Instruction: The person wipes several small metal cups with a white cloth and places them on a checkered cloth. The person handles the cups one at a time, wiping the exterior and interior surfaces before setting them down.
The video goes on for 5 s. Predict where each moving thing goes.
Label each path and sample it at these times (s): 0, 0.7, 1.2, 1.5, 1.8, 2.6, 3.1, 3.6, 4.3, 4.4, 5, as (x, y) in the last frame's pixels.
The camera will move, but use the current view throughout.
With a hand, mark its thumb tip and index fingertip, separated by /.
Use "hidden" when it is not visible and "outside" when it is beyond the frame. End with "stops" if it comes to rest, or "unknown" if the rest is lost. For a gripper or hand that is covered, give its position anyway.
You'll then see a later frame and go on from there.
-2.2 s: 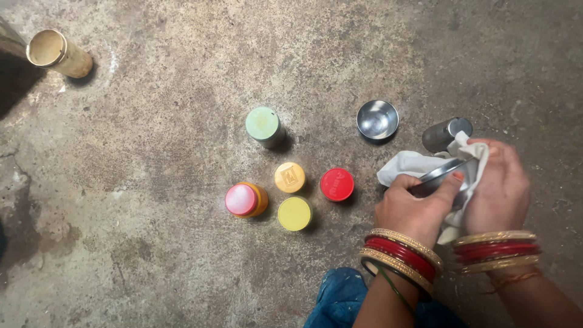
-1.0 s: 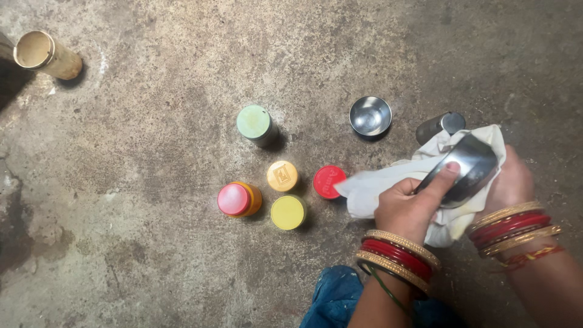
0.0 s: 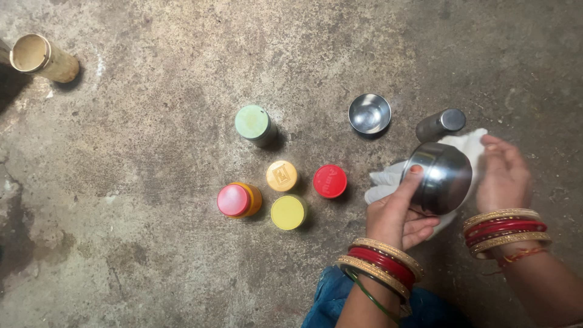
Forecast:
round steel bowl: (437, 178) (471, 170) (521, 191) (526, 205) (541, 225) outside outside outside outside outside outside
white cloth: (446, 169) (368, 199) stops
left hand: (414, 169)/(425, 198) (459, 163)/(456, 184) outside/(551, 242) outside/(573, 231) outside/(575, 238) outside outside outside outside outside outside
right hand: (494, 149)/(481, 143) outside/(540, 148) outside outside outside outside outside outside outside outside outside

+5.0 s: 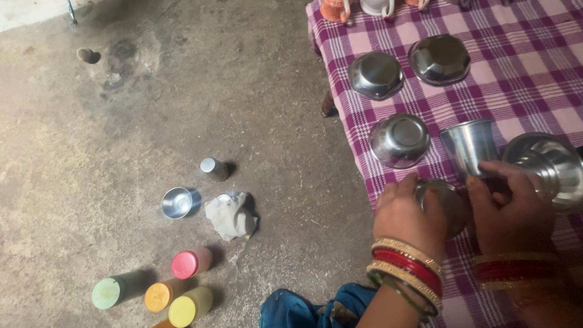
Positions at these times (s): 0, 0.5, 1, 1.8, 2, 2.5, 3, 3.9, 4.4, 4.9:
round steel bowl: (441, 206) (424, 206) stops
short steel tumbler: (470, 148) (461, 151) (475, 151) (538, 169) (537, 165) (538, 164) (538, 164) (537, 153) (494, 124) (402, 101)
shallow ribbed steel bowl: (545, 171) (545, 171) (545, 171) (545, 171) (545, 171) (527, 167) (527, 168) (530, 159) (490, 130) (400, 107)
left hand: (428, 190)/(410, 178) (462, 178)/(452, 163) (473, 174)/(459, 162) (540, 185)/(501, 167) (538, 177)/(492, 163) (532, 170)/(493, 152) (525, 167)/(498, 150) (511, 165)/(495, 134) (468, 142)/(442, 117) (365, 129)/(349, 106)
right hand: (473, 183)/(488, 170) (458, 183)/(489, 151) (465, 180)/(516, 149) (540, 199)/outside (573, 181)/outside (564, 183)/outside (553, 192)/(580, 191) (546, 191)/outside (510, 165)/(546, 138) (416, 138)/(438, 105)

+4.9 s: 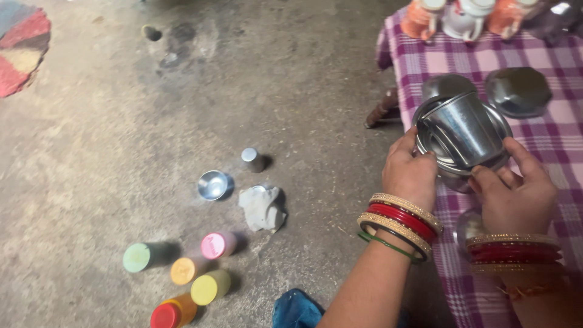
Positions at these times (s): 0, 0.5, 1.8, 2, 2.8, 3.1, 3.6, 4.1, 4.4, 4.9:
short steel tumbler: (464, 129) (361, 123) (256, 140) (262, 139) (280, 147) (285, 149) (291, 153) (296, 161) (298, 162) (300, 165)
shallow ribbed steel bowl: (460, 136) (358, 127) (256, 142) (262, 141) (281, 148) (287, 150) (294, 153) (299, 162) (301, 163) (305, 170)
left hand: (429, 152)/(413, 125) (334, 145)/(322, 127) (245, 163)/(235, 153) (252, 161)/(243, 150) (278, 164)/(268, 161) (284, 164)/(275, 162) (289, 162)/(282, 164) (297, 171)/(289, 172) (299, 173)/(290, 173) (301, 174)/(293, 172)
right hand: (477, 171)/(508, 141) (381, 152)/(398, 125) (276, 157)/(280, 131) (282, 154)/(283, 130) (298, 155)/(292, 139) (303, 158)/(297, 142) (309, 159)/(304, 146) (314, 168)/(307, 155) (315, 165)/(312, 157) (309, 175)/(314, 160)

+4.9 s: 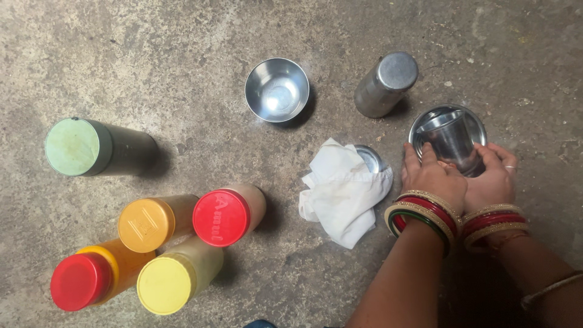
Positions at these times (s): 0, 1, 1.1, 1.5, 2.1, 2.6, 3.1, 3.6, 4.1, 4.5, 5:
short steel tumbler: (450, 141) (530, 128) (533, 129) (534, 143) (530, 148) outside stops
left hand: (449, 168)/(424, 144) (523, 148)/(489, 135) (525, 155)/(492, 135) (530, 155)/(502, 139) (525, 183)/(491, 153) outside/(535, 158) unknown
right hand: (445, 170)/(478, 147) (510, 150)/(567, 128) (514, 148)/(574, 127) (514, 155)/(581, 137) (518, 160)/(582, 147) outside outside unknown

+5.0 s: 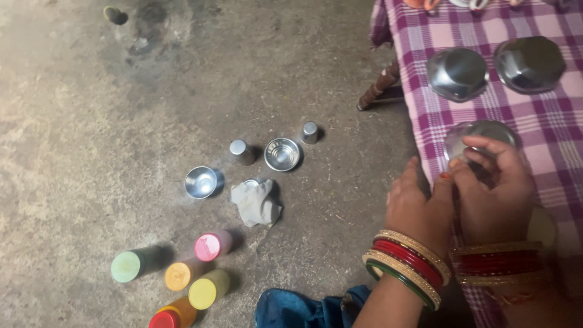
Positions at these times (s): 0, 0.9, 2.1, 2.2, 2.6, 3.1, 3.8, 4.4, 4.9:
round steel bowl: (539, 232) (486, 230) (542, 165) (539, 163) (533, 152) (547, 148) stops
left hand: (445, 175)/(410, 158) (494, 218)/(466, 209) (579, 183)/(523, 169) (575, 181)/(518, 171) (571, 178)/(517, 165) (550, 186)/(512, 176) (528, 197)/(500, 179) (530, 199)/(499, 181) (523, 196)/(498, 181)
right hand: (455, 161)/(466, 143) (478, 249)/(514, 200) (523, 185)/outside (520, 185)/(582, 139) (516, 169)/(569, 123) (511, 208)/(572, 173) (489, 238)/(530, 187) (494, 228)/(524, 188) (503, 219)/(531, 183)

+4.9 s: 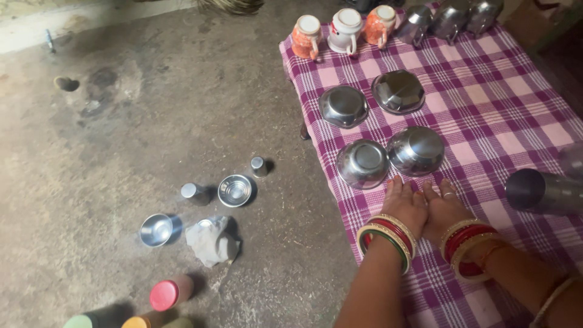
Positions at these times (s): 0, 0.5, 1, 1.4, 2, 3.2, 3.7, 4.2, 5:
tall steel tumbler: (545, 192) (545, 192) (545, 192) (545, 192) (542, 190) (519, 184) (473, 199) (429, 216) (361, 210)
left hand: (417, 191)/(405, 182) (410, 188)/(409, 172) (421, 191)/(414, 171) (475, 205)/(438, 189) (552, 215)/(523, 214) (557, 181)/(488, 166) (507, 190)/(446, 176) (435, 215)/(389, 200) (337, 212)/(307, 204)
right hand: (409, 212)/(428, 180) (413, 220)/(429, 173) (409, 209)/(419, 174) (464, 225)/(461, 184) (533, 222)/(551, 171) (538, 203)/(557, 169) (498, 195)/(489, 174) (449, 206)/(433, 196) (363, 199)/(361, 194)

